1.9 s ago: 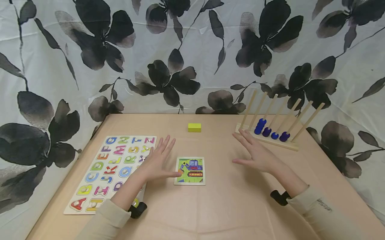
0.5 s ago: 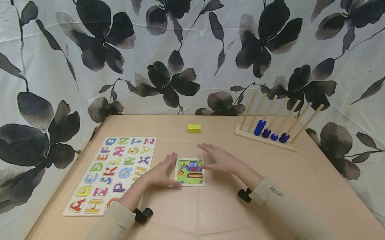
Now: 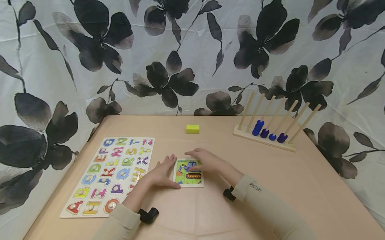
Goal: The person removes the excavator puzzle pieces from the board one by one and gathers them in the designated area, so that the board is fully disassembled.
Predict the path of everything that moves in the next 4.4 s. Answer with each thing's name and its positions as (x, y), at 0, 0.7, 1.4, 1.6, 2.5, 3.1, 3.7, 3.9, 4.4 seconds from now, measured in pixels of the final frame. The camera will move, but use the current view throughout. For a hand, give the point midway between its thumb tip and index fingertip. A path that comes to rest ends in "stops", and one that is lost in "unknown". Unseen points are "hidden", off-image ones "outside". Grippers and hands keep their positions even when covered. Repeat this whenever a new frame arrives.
green corner jigsaw piece with excavator arm: (181, 163) (181, 163) (181, 163) (180, 164) (181, 162) (183, 162) (191, 160) (199, 160) (216, 158)
right hand: (185, 163) (177, 166) (178, 167) (179, 167) (179, 166) (181, 164) (191, 162) (198, 161) (215, 158)

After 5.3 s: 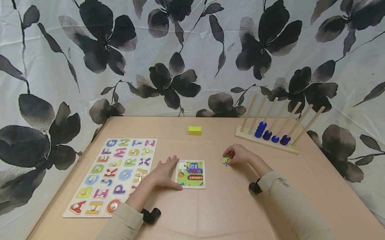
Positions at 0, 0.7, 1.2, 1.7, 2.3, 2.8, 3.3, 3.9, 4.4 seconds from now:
right hand: (226, 161) (221, 159) (209, 160) (195, 161) (188, 165) stops

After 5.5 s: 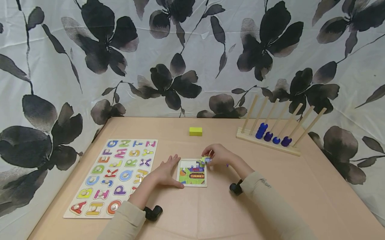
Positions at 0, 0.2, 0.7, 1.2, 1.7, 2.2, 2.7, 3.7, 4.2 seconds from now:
green jigsaw piece with blue cab window: (205, 161) (212, 160) (228, 159) (239, 160) stops
right hand: (204, 162) (210, 162) (227, 160) (239, 161) (240, 163) (240, 164) (238, 161) (210, 163) (198, 166)

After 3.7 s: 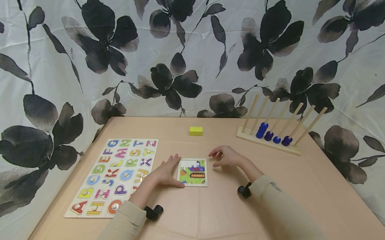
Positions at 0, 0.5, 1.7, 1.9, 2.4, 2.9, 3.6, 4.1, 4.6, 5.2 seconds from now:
green corner jigsaw piece with purple cab edge: (202, 164) (202, 164) (201, 163) (201, 163) (202, 164) (211, 161) (237, 159) (253, 160) (258, 161) (257, 162)
right hand: (210, 162) (199, 166) (197, 167) (197, 166) (200, 165) (210, 163) (235, 160) (252, 160) (257, 163) (256, 163)

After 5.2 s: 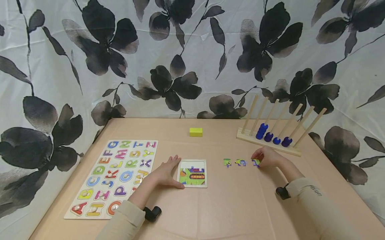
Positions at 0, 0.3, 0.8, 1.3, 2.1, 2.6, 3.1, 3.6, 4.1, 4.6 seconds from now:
right hand: (256, 164) (256, 164) (251, 160) (231, 161) (198, 166) (187, 172) (184, 175) stops

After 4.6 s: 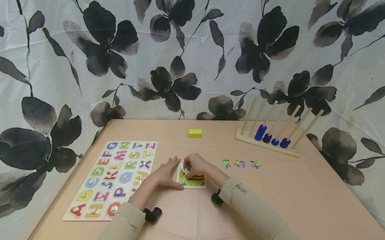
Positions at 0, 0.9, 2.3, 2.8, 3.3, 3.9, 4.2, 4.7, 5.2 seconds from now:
green jigsaw piece with orange excavator bucket: (184, 173) (195, 170) (228, 171) (229, 172) (229, 173) hidden hidden hidden (230, 173)
right hand: (184, 175) (193, 171) (229, 174) (229, 176) (230, 176) (215, 173) (204, 172) (192, 174) (190, 175)

